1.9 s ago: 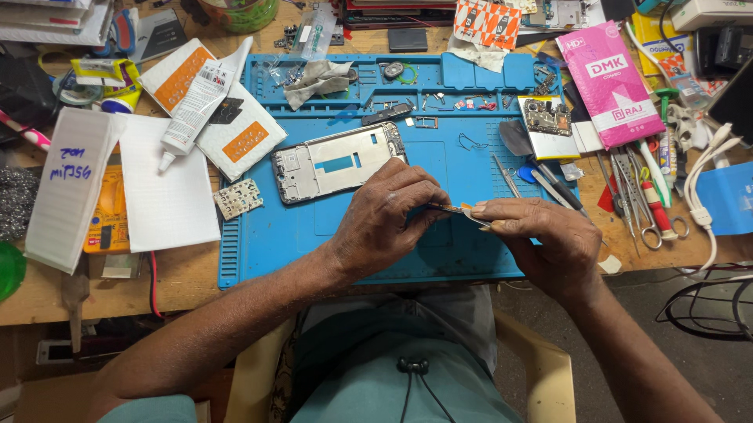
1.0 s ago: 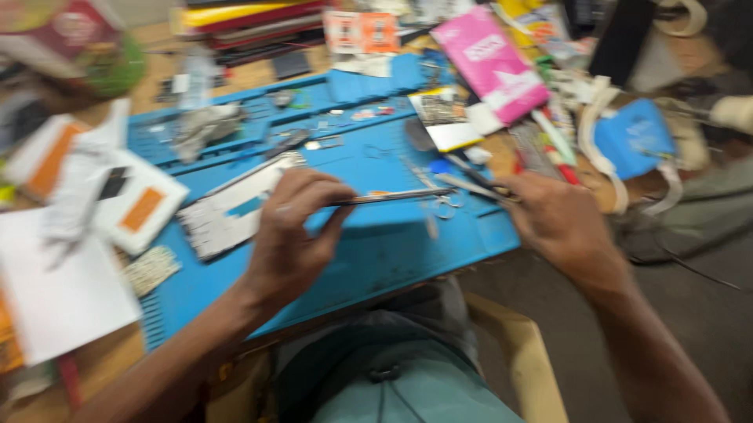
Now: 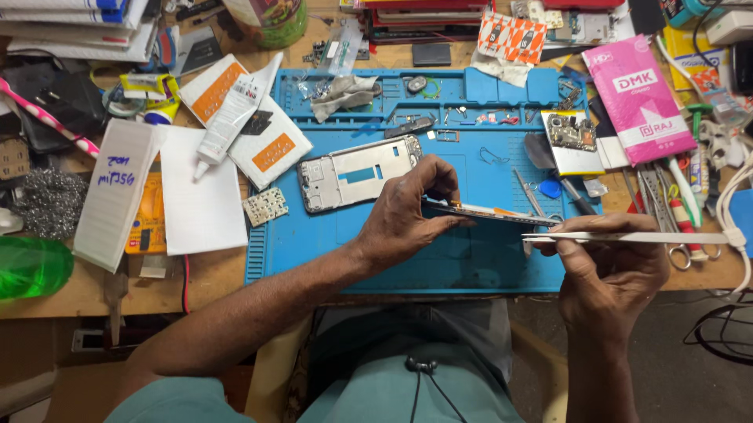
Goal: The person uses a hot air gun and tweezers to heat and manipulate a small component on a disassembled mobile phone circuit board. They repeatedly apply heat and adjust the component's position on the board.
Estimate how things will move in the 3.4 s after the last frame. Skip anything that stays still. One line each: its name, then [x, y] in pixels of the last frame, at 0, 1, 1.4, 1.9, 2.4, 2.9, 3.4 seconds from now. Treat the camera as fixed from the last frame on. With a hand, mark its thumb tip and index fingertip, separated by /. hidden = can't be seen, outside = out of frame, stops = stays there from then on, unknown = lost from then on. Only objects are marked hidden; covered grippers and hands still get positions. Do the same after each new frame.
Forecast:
long metal tweezers: [624, 237] [613, 244] [577, 241] [684, 241] [580, 243] [639, 219] [577, 250]
left hand: [472, 224]/[450, 191] [463, 227]/[468, 188] [464, 227]/[474, 193] [468, 226]/[469, 193] [468, 229]/[473, 195] [472, 224]/[467, 191] [470, 224]/[467, 190]
right hand: [563, 240]/[594, 233] [554, 232]/[583, 225] [525, 237]/[548, 217] [620, 234]/[639, 226] [525, 234]/[544, 215] [571, 221]/[593, 208] [523, 239]/[532, 224]

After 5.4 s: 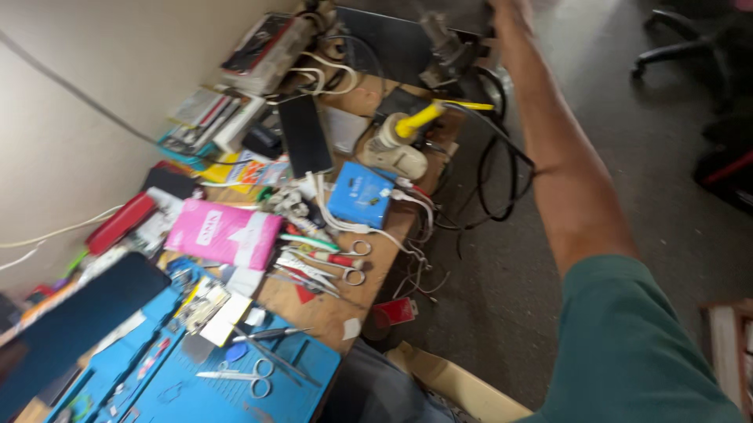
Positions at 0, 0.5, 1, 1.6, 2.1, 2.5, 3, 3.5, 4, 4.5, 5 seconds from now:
phone display assembly with orange tape: hidden outside outside outside outside outside [236, 420] [239, 416] [236, 418] stops
black hot air gun: [453, 41] [467, 61] [402, 202] outside [258, 421] [426, 317] outside [339, 416] outside [342, 404] [345, 380]
right hand: outside [470, 77]/[466, 88] [573, 199]/[611, 166] outside [325, 400]/[314, 365] [452, 334]/[438, 299] outside/[296, 417] outside/[368, 404] outside/[342, 403] [350, 418]/[358, 363] [354, 397]/[365, 345]

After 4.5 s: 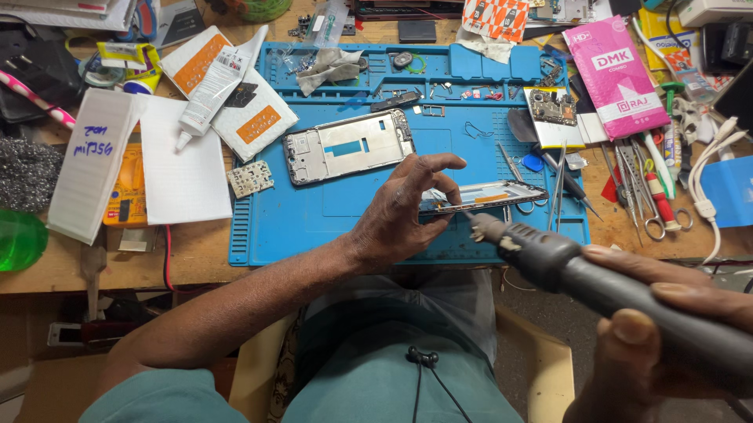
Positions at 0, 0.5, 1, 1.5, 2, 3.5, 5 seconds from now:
phone display assembly with orange tape: [485, 196] [484, 196] [484, 196] [484, 195] [485, 196] [483, 195] [397, 129]
black hot air gun: [606, 288] [621, 278] [620, 281] [591, 281] [607, 277] [604, 283] hidden
left hand: [455, 220]/[462, 163] [451, 216]/[462, 163] [449, 217]/[462, 164] [447, 222]/[468, 160] [451, 218]/[467, 160] [449, 221]/[466, 164] [372, 146]/[352, 96]
right hand: [651, 308]/[673, 287] [660, 301]/[686, 284] [650, 299]/[681, 287] [606, 265]/[617, 243] [636, 279]/[673, 264] [643, 284]/[683, 286] outside

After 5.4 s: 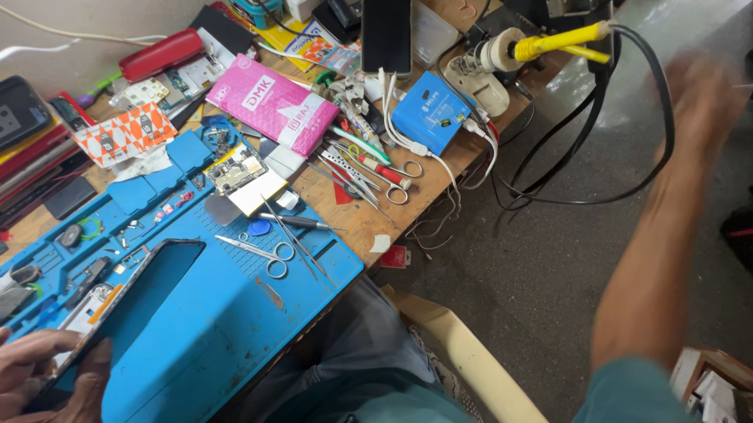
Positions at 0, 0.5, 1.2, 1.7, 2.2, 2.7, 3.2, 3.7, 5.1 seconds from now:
phone display assembly with orange tape: [127, 308] [175, 257] [224, 246] [216, 255] [226, 254] [231, 250] [231, 251] [232, 252] [239, 266]
small scalpel blade: [269, 293] [269, 293] [269, 293] [269, 293] [269, 293] hidden hidden hidden [242, 262]
left hand: [107, 347]/[85, 360] [155, 307]/[69, 299] [212, 272]/[160, 243] [213, 276]/[158, 252] [227, 275]/[174, 248] [232, 275]/[183, 246] [233, 275]/[182, 247] [234, 275]/[187, 245] [242, 291]/[203, 254]

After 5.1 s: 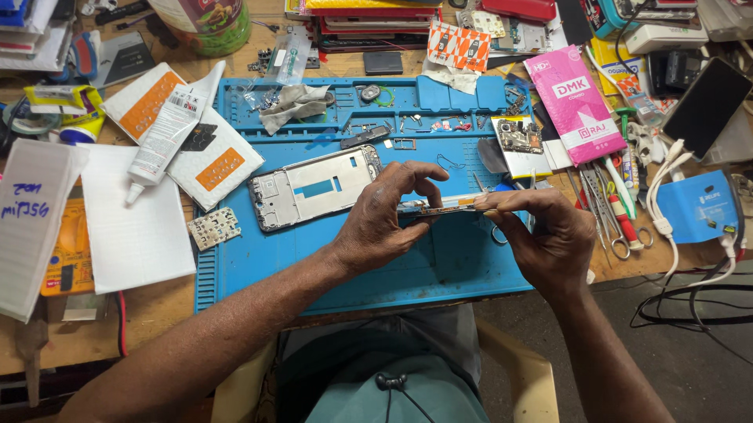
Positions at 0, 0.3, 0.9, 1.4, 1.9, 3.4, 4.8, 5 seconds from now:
phone display assembly with orange tape: [456, 207] [455, 208] [454, 209] [454, 208] [457, 208] [451, 229] stops
small scalpel blade: [473, 207] [471, 208] [472, 210] [472, 218] [480, 206] [480, 235] [474, 236] [474, 237]
left hand: [431, 224]/[446, 178] [430, 227]/[446, 181] [431, 227]/[448, 181] [429, 227]/[448, 177] [433, 225]/[449, 177] [431, 228]/[437, 192] stops
right hand: [494, 213]/[505, 205] [493, 214]/[502, 205] [493, 215]/[502, 206] [490, 221]/[501, 223] [499, 217]/[518, 210] [497, 233]/[509, 231] [499, 239]/[509, 244] [498, 240]/[508, 247]

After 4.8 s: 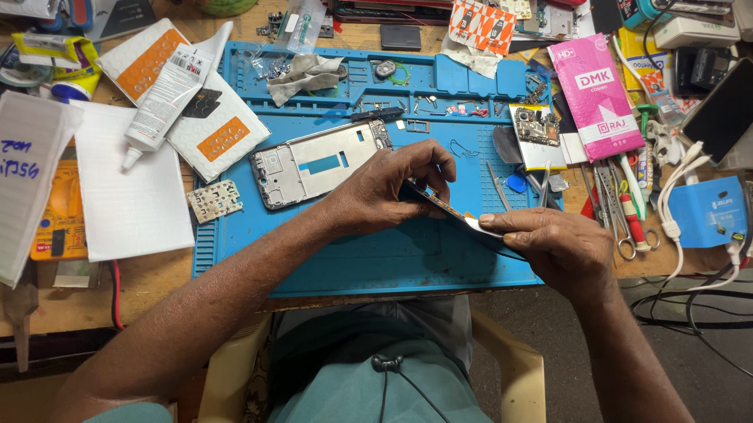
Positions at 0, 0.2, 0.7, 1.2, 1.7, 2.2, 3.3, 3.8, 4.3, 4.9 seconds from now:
phone display assembly with orange tape: [461, 219] [461, 219] [461, 218] [461, 217] [461, 218] [463, 219] [464, 220] [466, 190] [470, 194] [476, 190]
small scalpel blade: [480, 227] [480, 227] [484, 229] [482, 228] [481, 227] [482, 227] [484, 228] [510, 192] [531, 184] [485, 232]
left hand: [440, 217]/[450, 179] [439, 217]/[449, 179] [440, 217]/[450, 179] [441, 219]/[449, 181] [440, 218]/[450, 179] [439, 217]/[449, 180] [440, 217]/[451, 180] [439, 200]/[442, 171] stops
right hand: [505, 231]/[516, 237] [504, 233]/[514, 240] [508, 237]/[515, 239] [504, 236]/[516, 241] [504, 236]/[516, 241] [511, 236]/[519, 240] [511, 233]/[519, 238] [524, 198]/[530, 190] [539, 209]/[544, 194] [494, 230]/[496, 220]

